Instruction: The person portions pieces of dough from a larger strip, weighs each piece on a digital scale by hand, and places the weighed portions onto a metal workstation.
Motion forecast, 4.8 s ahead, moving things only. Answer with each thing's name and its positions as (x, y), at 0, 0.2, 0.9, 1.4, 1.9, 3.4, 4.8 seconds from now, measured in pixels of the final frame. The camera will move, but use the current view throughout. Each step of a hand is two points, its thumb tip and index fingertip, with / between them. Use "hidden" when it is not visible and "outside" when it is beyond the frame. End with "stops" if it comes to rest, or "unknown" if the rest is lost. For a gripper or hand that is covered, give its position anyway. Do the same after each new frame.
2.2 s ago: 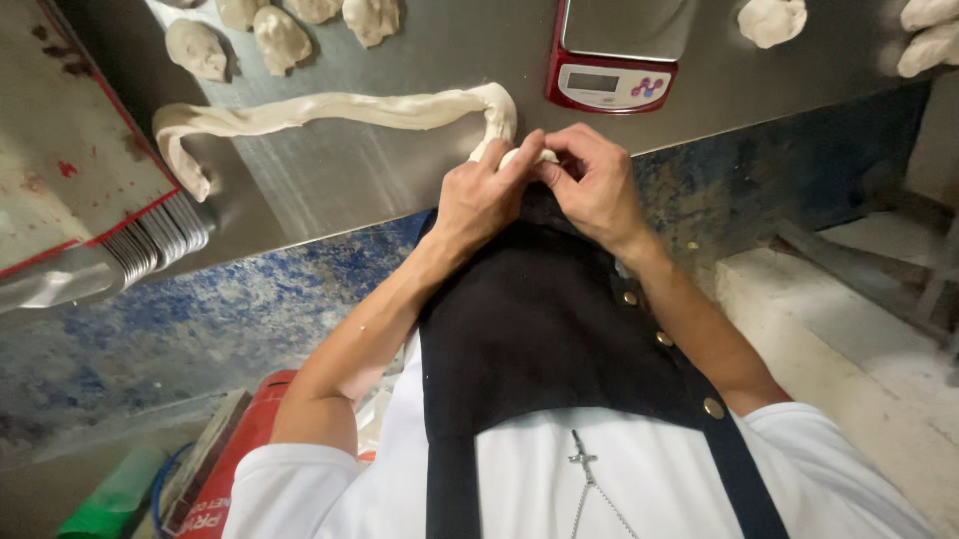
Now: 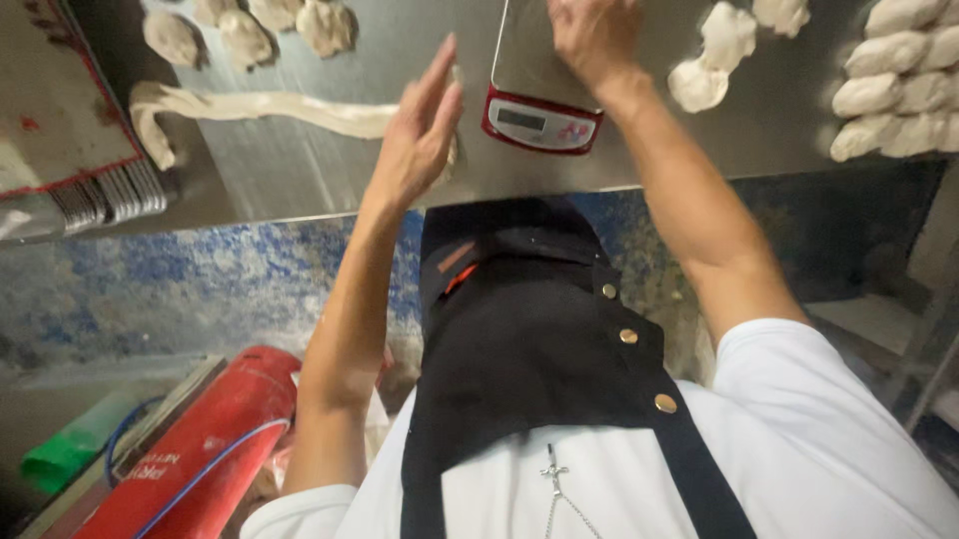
long dough strip: (292, 106) (291, 96) (273, 107) (240, 122) (278, 112) (297, 97) (301, 74)
dough portion: hidden hidden (434, 123) (396, 210) (450, 189) (565, 0) (565, 0)
left hand: (452, 100)/(444, 50) outside (448, 94)/(476, 98) (447, 178)/(450, 161) (504, 158)/(486, 140) (462, 125)/(441, 67) (424, 47)/(416, 31)

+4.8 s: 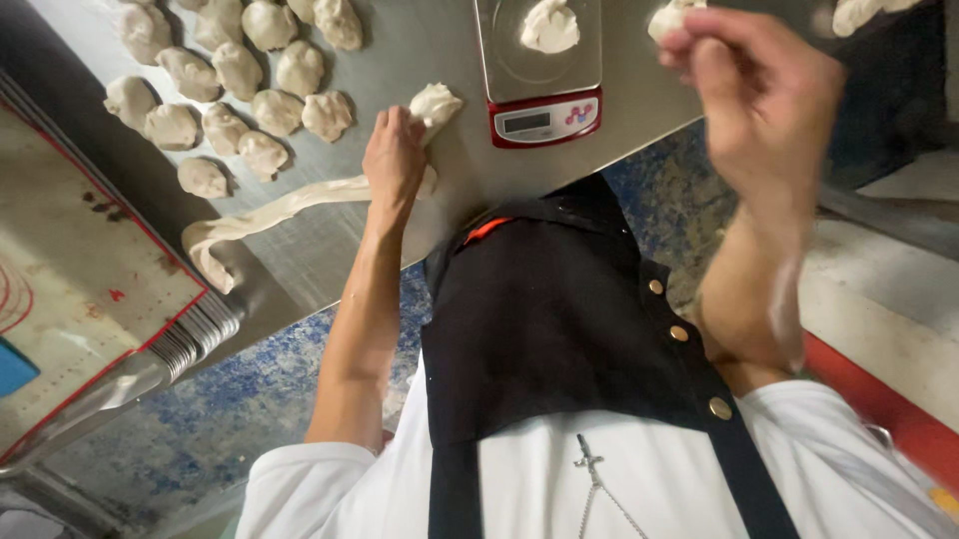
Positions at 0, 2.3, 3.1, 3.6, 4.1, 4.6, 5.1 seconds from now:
long dough strip: (330, 192) (318, 211) (331, 213) (333, 203) (328, 194) (331, 201) (317, 188)
dough portion: hidden hidden (508, 198) (545, 57) (534, 54) stops
left hand: (419, 124)/(408, 115) (450, 157)/(452, 138) (495, 151)/(487, 154) (488, 168)/(483, 154) (505, 195)/(504, 178) (509, 175)/(493, 160) (499, 173)/(513, 180)
right hand: (700, 52)/(684, 35) outside (476, 204)/(478, 208) (517, 149)/(509, 123) (519, 179)/(518, 177) (579, 93)/(576, 67) (507, 179)/(501, 153)

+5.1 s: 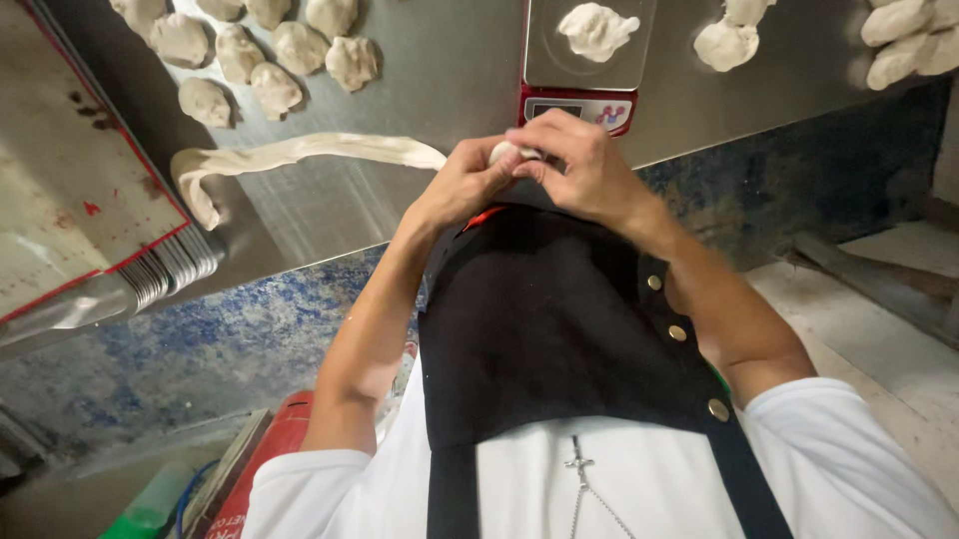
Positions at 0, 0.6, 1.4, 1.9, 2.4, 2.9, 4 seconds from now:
long dough strip: (322, 144) (331, 163) (328, 156) (322, 160) (322, 159) (333, 180) (344, 153)
dough portion: (596, 30) (596, 30) (596, 30) (559, 28) outside outside outside
dough portion: hidden hidden hidden hidden hidden (586, 150) outside
left hand: (518, 156)/(530, 166) (503, 127)/(504, 113) (529, 179)/(530, 181) (494, 141)/(488, 78) (473, 152)/(465, 136) (589, 171)/(602, 151) (519, 161)/(514, 127)
right hand: (527, 164)/(526, 136) (650, 79)/(659, 28) (534, 190)/(538, 183) (556, 53)/(574, 19) outside (573, 136)/(558, 109) (529, 147)/(528, 147)

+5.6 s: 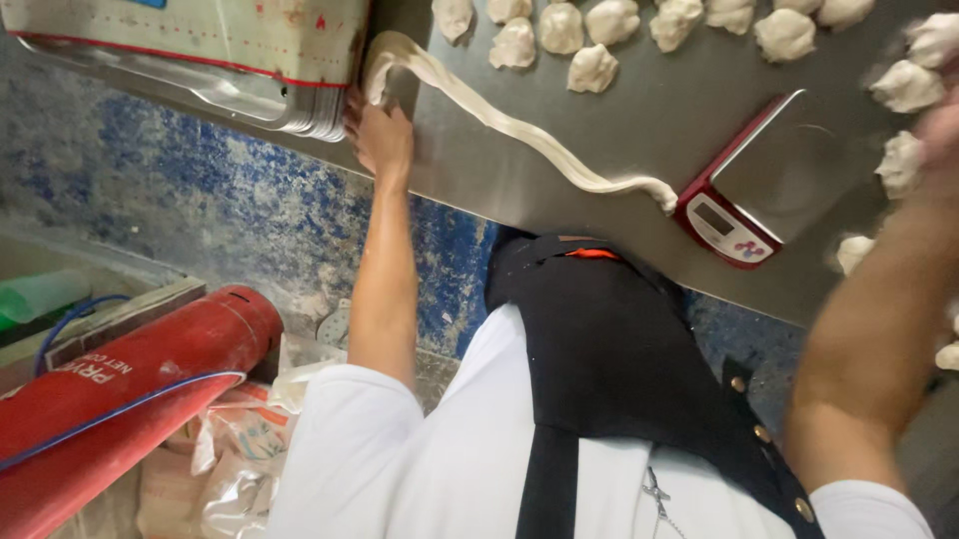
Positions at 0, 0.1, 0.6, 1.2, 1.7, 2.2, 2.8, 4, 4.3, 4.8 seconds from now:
long dough strip: (502, 123) (503, 119) (655, 165) (763, 171) (707, 169) (691, 175) (634, 165) (590, 128) stops
dough portion: hidden hidden (698, 162) (762, 235) (762, 216) (784, 213) (940, 223) (852, 155) stops
left hand: (397, 104)/(369, 91) (396, 93)/(379, 80) (647, 214)/(654, 129) (701, 262)/(713, 259) (721, 235)/(761, 173) (701, 245)/(743, 190) (576, 155)/(561, 135) (663, 212)/(673, 180) (771, 175)/(826, 128) (870, 169)/(931, 104)
right hand: (886, 64)/(894, 50) (792, 73)/(791, 66) (688, 170)/(704, 140) (762, 229)/(771, 204) (759, 177)/(739, 186) (772, 185)/(753, 195) (833, 226)/(874, 197) (760, 200)/(770, 191) (799, 151)/(808, 160) outside

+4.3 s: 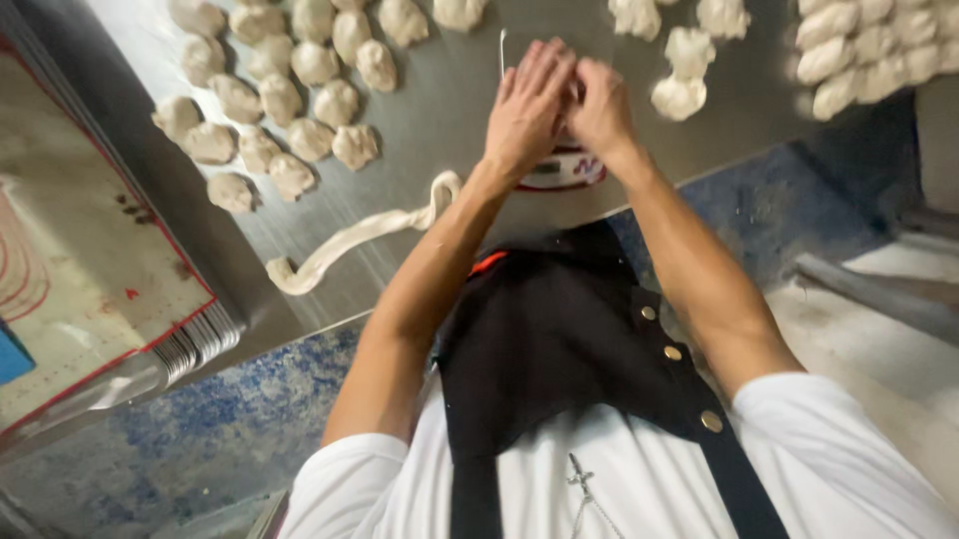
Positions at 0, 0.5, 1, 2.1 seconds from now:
long dough strip: (367, 229) (367, 229) (367, 229) (377, 252)
left hand: (561, 111)/(564, 53) (588, 86)/(578, 19) (602, 148)/(581, 164) (443, 188)/(462, 191)
right hand: (564, 80)/(576, 80) (658, 76)/(635, 30) (586, 147)/(592, 145) outside

